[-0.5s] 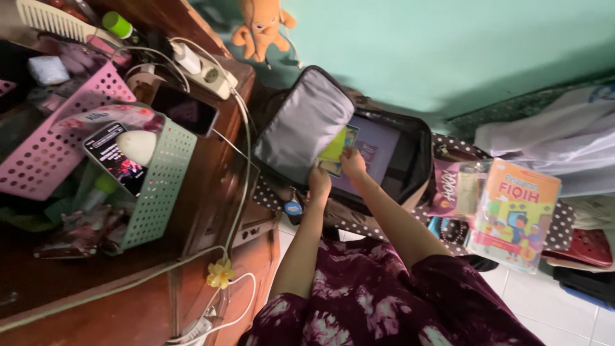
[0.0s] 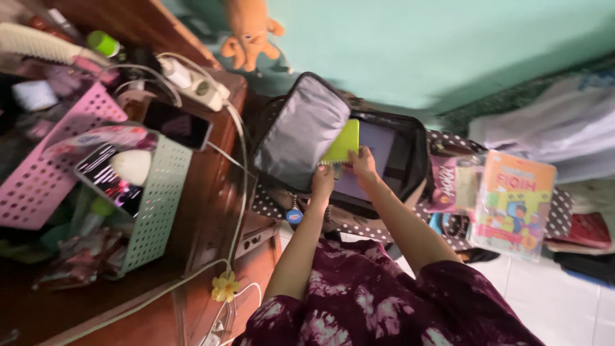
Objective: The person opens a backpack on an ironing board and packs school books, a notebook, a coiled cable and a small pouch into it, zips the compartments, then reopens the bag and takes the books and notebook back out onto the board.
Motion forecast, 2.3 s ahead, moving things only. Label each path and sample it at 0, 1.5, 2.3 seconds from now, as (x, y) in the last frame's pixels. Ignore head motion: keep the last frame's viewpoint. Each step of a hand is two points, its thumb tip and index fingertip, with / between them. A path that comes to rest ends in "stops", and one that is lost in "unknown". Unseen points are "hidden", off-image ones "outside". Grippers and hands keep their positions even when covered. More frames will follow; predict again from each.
lime green spiral notebook: (342, 143) (517, 211) (527, 209)
left hand: (331, 165)/(331, 168) (508, 230)/(504, 218) (360, 195)/(349, 187)
right hand: (349, 149)/(350, 149) (531, 205)/(551, 199) (381, 172)/(389, 155)

